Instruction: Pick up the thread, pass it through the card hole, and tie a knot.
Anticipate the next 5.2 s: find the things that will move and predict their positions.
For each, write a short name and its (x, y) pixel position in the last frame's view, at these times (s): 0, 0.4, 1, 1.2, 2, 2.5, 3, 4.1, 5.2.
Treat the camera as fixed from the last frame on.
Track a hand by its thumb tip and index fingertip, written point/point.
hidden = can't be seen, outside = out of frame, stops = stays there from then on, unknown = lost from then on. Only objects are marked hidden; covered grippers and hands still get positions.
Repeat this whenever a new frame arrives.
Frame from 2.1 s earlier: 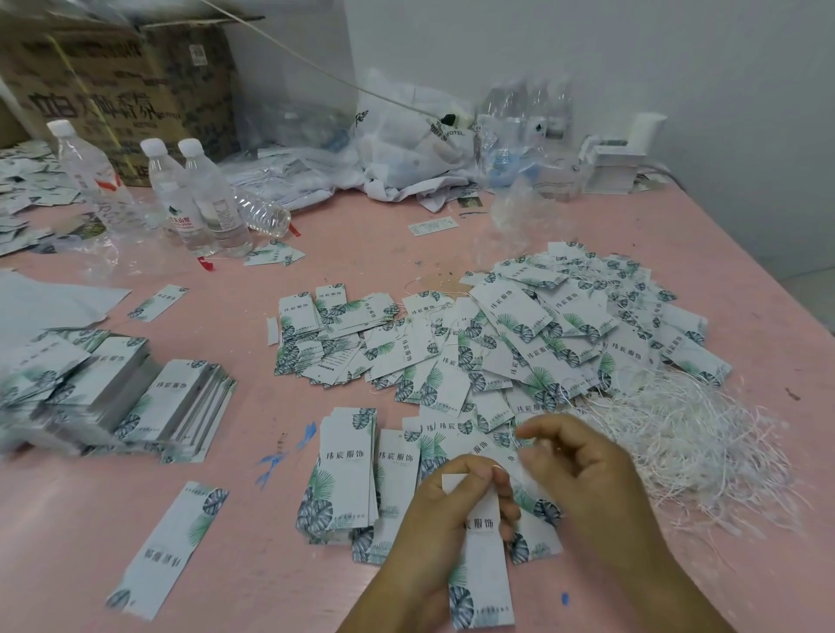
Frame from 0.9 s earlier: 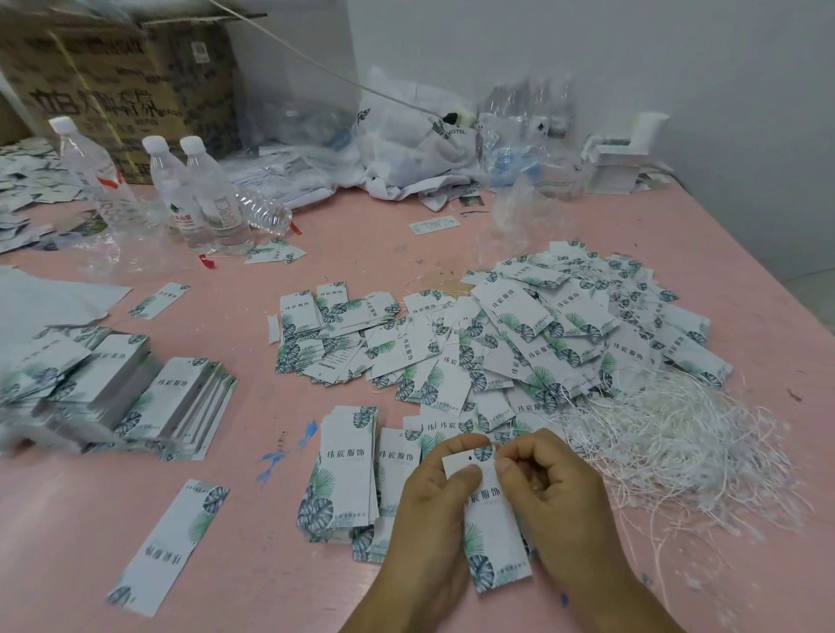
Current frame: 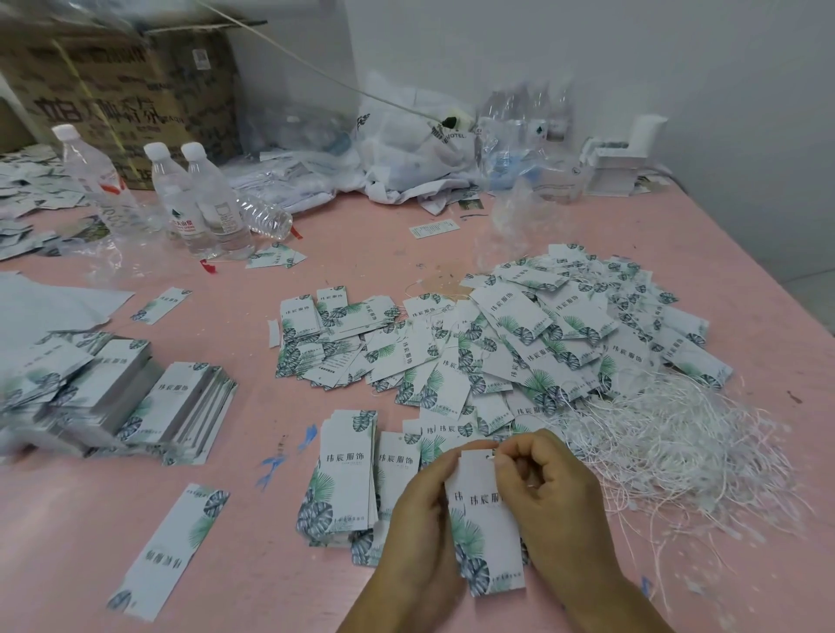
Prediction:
pair of white leaf-print tag cards: (487, 523) (491, 532) (483, 531) (481, 532) (484, 528) (480, 531) (478, 535) (489, 511) (487, 505)
white tag thread: (494, 452) (490, 461) (483, 463) (482, 460) (511, 474) (480, 466) (472, 472) (493, 459) (499, 456)
left hand: (477, 467)/(506, 451) (505, 477)/(492, 459) (502, 487)/(481, 463) (497, 484)/(476, 464) (471, 471)/(464, 466) (484, 476)/(473, 470) (460, 477)/(474, 467) (480, 472)/(502, 463) (452, 447)/(457, 461)
right hand: (494, 462)/(497, 470) (493, 467)/(494, 470) (491, 471)/(482, 471) (491, 469)/(481, 465) (521, 470)/(511, 447) (483, 474)/(480, 460) (474, 481)/(478, 488) (494, 466)/(493, 469) (547, 449)/(538, 417)

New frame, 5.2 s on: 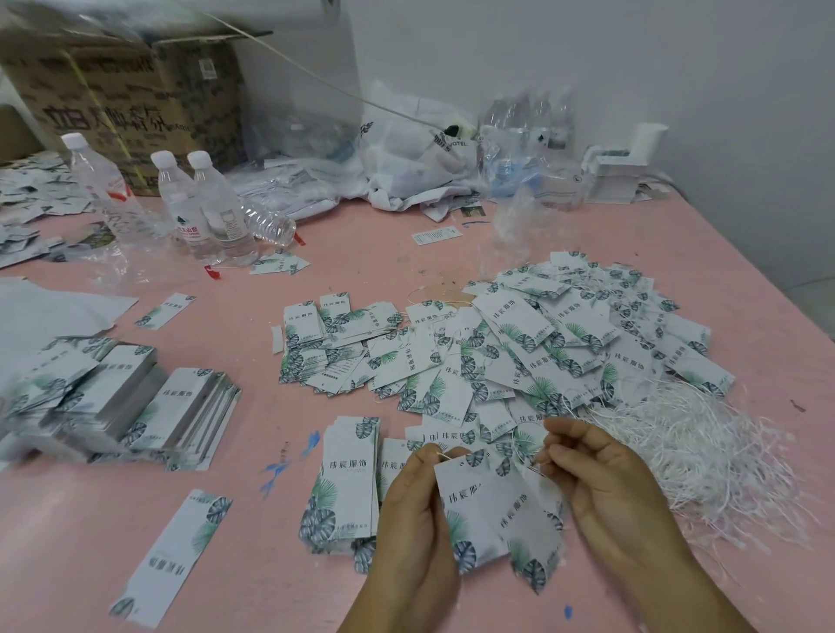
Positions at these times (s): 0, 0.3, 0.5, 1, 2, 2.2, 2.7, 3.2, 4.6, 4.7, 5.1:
pair of white leaf-print tag cards: (491, 513) (485, 509) (486, 509) (490, 494) (508, 514) (513, 513) (476, 476) (504, 499) (503, 509) stops
white tag thread: (502, 463) (501, 452) (502, 453) (497, 450) (505, 483) (523, 486) (503, 461) (516, 470) (503, 480) stops
left hand: (455, 455)/(460, 469) (447, 451)/(472, 446) (457, 456)/(459, 466) (443, 450)/(431, 450) (495, 482)/(496, 469) (504, 501)/(500, 473) (398, 423)/(412, 413) (502, 480)/(509, 482) (510, 494)/(508, 491) (509, 496)/(508, 495) (506, 484)/(501, 488)
right hand: (550, 457)/(541, 425) (558, 454)/(548, 422) (563, 449)/(553, 424) (573, 435)/(563, 421) (512, 483)/(500, 471) (534, 473)/(521, 459) (544, 475)/(532, 459) (521, 467)/(514, 448) (499, 488)/(500, 477) (497, 492)/(501, 480) (514, 482)/(500, 451)

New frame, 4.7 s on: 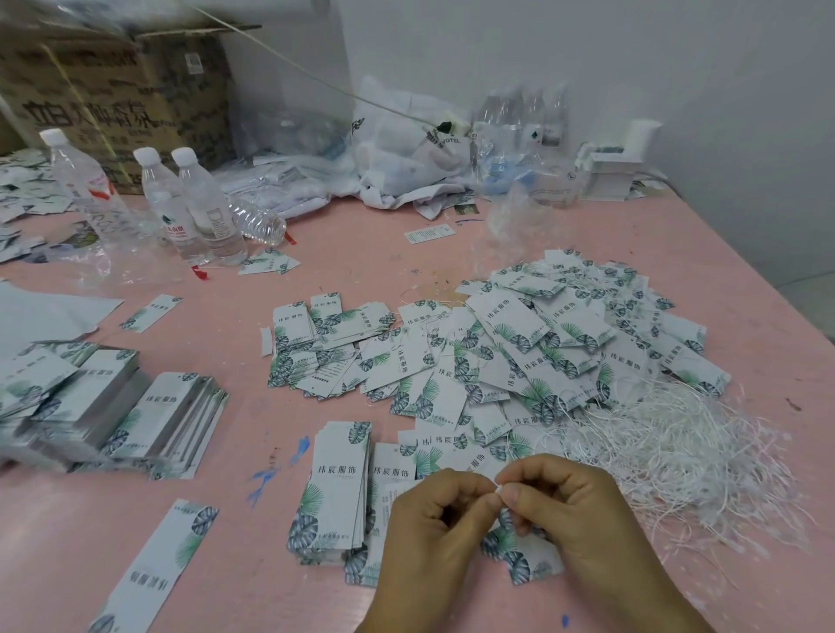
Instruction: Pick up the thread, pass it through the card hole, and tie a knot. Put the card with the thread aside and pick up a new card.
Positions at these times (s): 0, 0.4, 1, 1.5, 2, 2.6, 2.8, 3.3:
pair of white leaf-print tag cards: (500, 519) (496, 515) (456, 543) (526, 477) (535, 325) (522, 328) stops
white tag thread: (498, 488) (502, 483) (413, 464) (447, 442) hidden hidden hidden hidden
pair of white leaf-print tag cards: hidden hidden hidden (486, 494) (486, 494) (486, 494) (485, 487) (505, 489)
left hand: (504, 504)/(502, 502) (501, 492)/(495, 496) (400, 422)/(419, 412) (426, 441)/(433, 443) (463, 478)/(474, 471) (444, 475)/(454, 465) (439, 476)/(447, 461) (450, 481)/(467, 476)
right hand: (492, 500)/(496, 487) (509, 487)/(494, 456) (451, 550)/(438, 474) (525, 482)/(513, 457) (542, 318)/(541, 297) (514, 375)/(509, 378) (479, 490)/(484, 451) (499, 491)/(506, 459)

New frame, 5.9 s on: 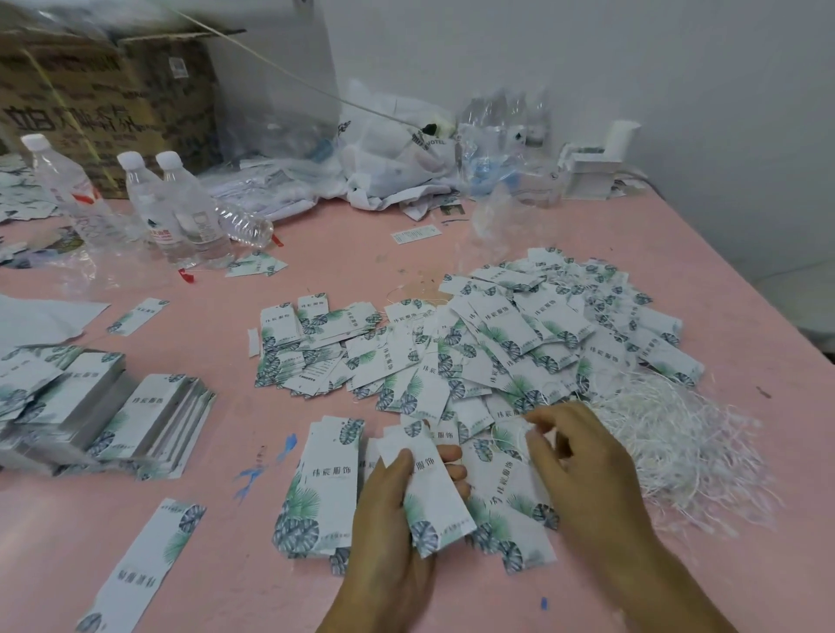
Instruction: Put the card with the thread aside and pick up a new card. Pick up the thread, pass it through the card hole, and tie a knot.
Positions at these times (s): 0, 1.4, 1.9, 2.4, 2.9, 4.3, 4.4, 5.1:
pair of white leaf-print tag cards: hidden (447, 517) (457, 544) (451, 538) (453, 540) (438, 524) stops
white tag thread: hidden hidden (480, 466) (462, 471) (466, 475) (454, 471) (464, 472) (544, 435)

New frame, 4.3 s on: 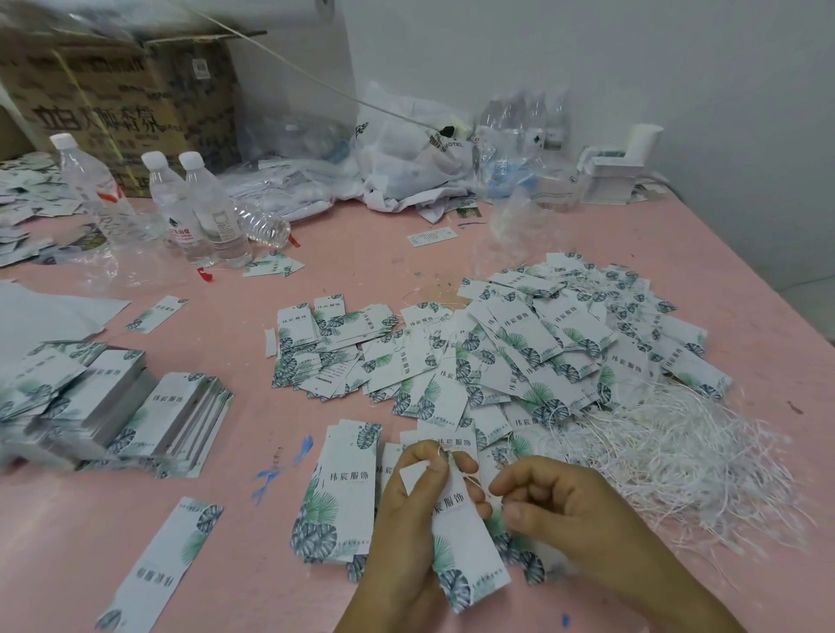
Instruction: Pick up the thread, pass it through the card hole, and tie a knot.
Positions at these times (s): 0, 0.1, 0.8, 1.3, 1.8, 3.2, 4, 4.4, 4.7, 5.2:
pair of white leaf-print tag cards: (459, 535) (457, 533) (460, 534) (475, 523) (476, 523) (468, 530) (473, 531) (476, 533) (469, 531) (467, 531)
white tag thread: (475, 480) (485, 482) (571, 448) (534, 446) (479, 470) (497, 477) (472, 479) (473, 477) stops
left hand: (456, 457)/(452, 467) (448, 453)/(445, 464) (450, 456)/(449, 467) (458, 477)/(482, 456) (484, 491)/(470, 452) (465, 471)/(446, 455) (474, 480)/(461, 460) (461, 478)/(458, 459) (446, 457)/(471, 494) (464, 479)/(471, 489)
right hand: (502, 515)/(488, 489) (519, 505)/(506, 483) (600, 442)/(589, 428) (545, 455)/(533, 430) (479, 475)/(478, 469) (544, 472)/(538, 468) (472, 492)/(474, 476) (476, 483)/(477, 483) (469, 488)/(471, 497) (475, 486)/(476, 495)

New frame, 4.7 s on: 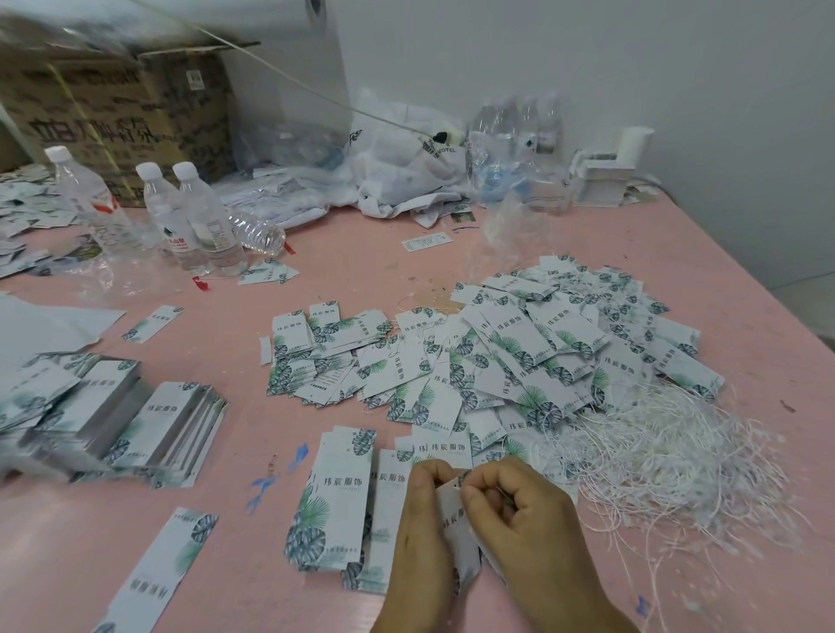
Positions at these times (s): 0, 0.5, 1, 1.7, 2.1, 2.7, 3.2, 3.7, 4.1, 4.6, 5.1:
pair of white leaf-print tag cards: (462, 536) (461, 537) (479, 540) (470, 501) (485, 492) (461, 497) (500, 550) (519, 547) (497, 565) (495, 576) (487, 572)
white tag thread: (462, 480) (467, 476) (467, 469) (492, 453) (497, 471) (476, 502) (493, 490) (505, 530) (489, 535) (490, 539) (486, 541)
left hand: (438, 462)/(464, 499) (457, 485)/(465, 494) (470, 480)/(468, 488) (406, 456)/(412, 468) (423, 448)/(420, 458) (429, 451)/(425, 462) (490, 498)/(487, 481) (501, 519)/(501, 497) (488, 501)/(487, 499) (493, 506)/(493, 511) (493, 509)/(497, 516)
right hand: (463, 493)/(463, 502) (468, 491)/(469, 500) (473, 483)/(468, 482) (573, 449)/(557, 438) (569, 438)/(537, 405) (538, 461)/(525, 440) (504, 486)/(484, 467) (517, 483)/(507, 468) (504, 511)/(499, 500) (504, 504)/(500, 495) (505, 502)/(496, 500)

